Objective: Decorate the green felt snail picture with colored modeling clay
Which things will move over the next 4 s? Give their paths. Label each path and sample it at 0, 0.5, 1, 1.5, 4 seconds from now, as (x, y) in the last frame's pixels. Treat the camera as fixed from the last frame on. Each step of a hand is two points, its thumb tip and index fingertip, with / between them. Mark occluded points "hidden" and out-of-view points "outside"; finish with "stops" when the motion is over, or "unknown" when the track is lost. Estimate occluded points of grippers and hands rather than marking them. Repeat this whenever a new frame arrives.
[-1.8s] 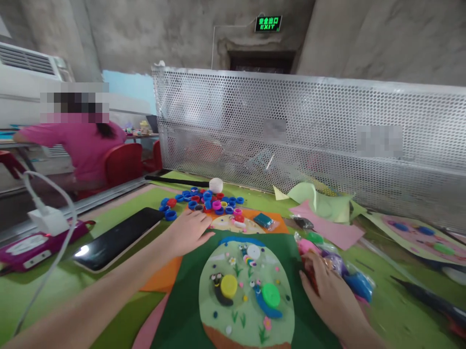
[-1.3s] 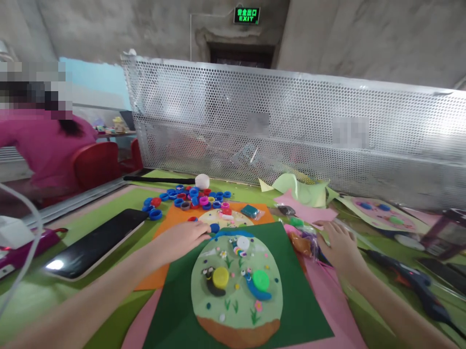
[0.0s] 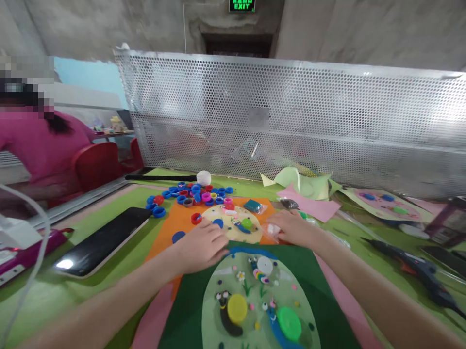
bag of white clay: (273, 230) (255, 242) (259, 252) (249, 285) (247, 297)
left hand: (228, 245)/(223, 248) (228, 244)/(233, 247) (235, 248)/(233, 229) (239, 252)/(235, 218) (224, 259)/(230, 261)
right hand: (270, 230)/(267, 222) (256, 249)/(253, 239) (257, 260)/(252, 247) (254, 258)/(255, 269) (286, 243)/(302, 257)

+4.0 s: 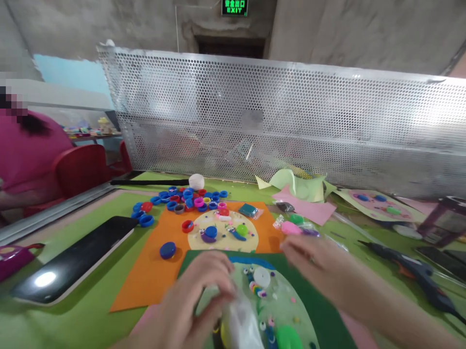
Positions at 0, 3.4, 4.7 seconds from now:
bag of white clay: (242, 325) (193, 252) (187, 252)
bag of blue clay: hidden (330, 242) (240, 276)
left hand: (216, 279)/(222, 282) (195, 230)/(202, 239) (244, 304)/(224, 316)
right hand: (284, 255)/(303, 271) (323, 235)/(328, 234) (246, 300)/(252, 316)

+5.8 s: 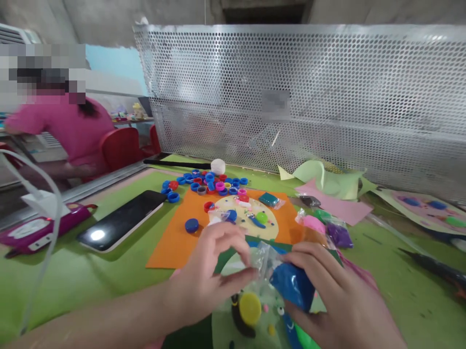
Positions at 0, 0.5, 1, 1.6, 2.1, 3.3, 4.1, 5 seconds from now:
bag of blue clay: (290, 282) (289, 296) (311, 260) (292, 281) (284, 291) (325, 251) (345, 258) (345, 258)
small piece of blue clay: hidden hidden (253, 248) hidden hidden (247, 233) (242, 224) hidden
left hand: (251, 267)/(241, 233) (265, 287)/(226, 205) (254, 248)/(237, 198) (264, 271)/(248, 204) (262, 282)/(244, 211) (244, 227)/(235, 201) (237, 213)/(238, 205) (232, 248)/(235, 243)
right hand: (296, 283)/(284, 263) (296, 293)/(281, 279) (308, 261)/(305, 249) (301, 278)/(286, 266) (288, 298)/(269, 277) (347, 255)/(328, 241) (263, 232)/(253, 232) (260, 239)/(250, 237)

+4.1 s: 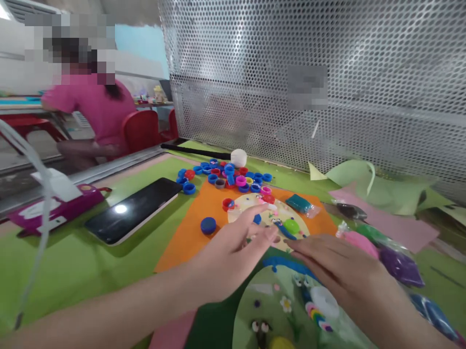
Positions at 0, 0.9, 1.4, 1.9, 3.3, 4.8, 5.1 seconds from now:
left hand: (273, 224)/(269, 209) (255, 261)/(259, 255) (252, 259)/(258, 256) (251, 259)/(262, 244) (249, 258)/(275, 213) (250, 257)/(275, 212) (248, 255)/(275, 214)
right hand: (308, 256)/(291, 251) (292, 256)/(280, 251) (280, 258)/(269, 261) (304, 263)/(270, 255) (308, 266)/(271, 238) (313, 269)/(273, 246) (310, 269)/(274, 244)

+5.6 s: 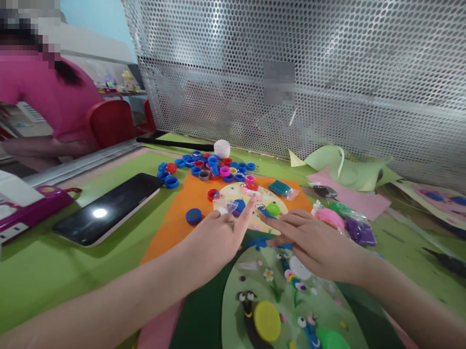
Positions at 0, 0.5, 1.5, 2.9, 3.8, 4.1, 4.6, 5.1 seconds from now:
right hand: (298, 241)/(259, 218) (291, 247)/(256, 228) (293, 241)/(258, 221) (294, 248)/(255, 224) (290, 247)/(256, 221) (291, 246)/(255, 221) (291, 243)/(259, 218) (291, 247)/(257, 214)

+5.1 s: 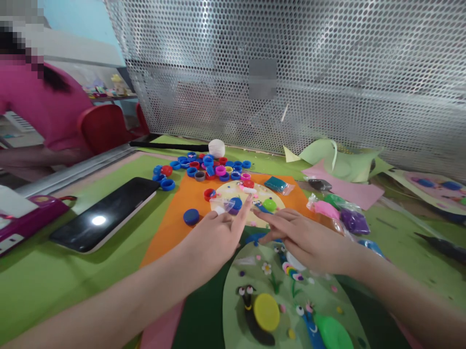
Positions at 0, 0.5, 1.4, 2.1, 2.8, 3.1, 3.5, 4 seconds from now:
right hand: (287, 240)/(253, 211) (287, 240)/(254, 209) (290, 233)/(258, 203) (295, 230)/(265, 202) (295, 234)/(269, 204) (296, 230)/(277, 196) (297, 235)/(269, 212) (297, 234)/(271, 207)

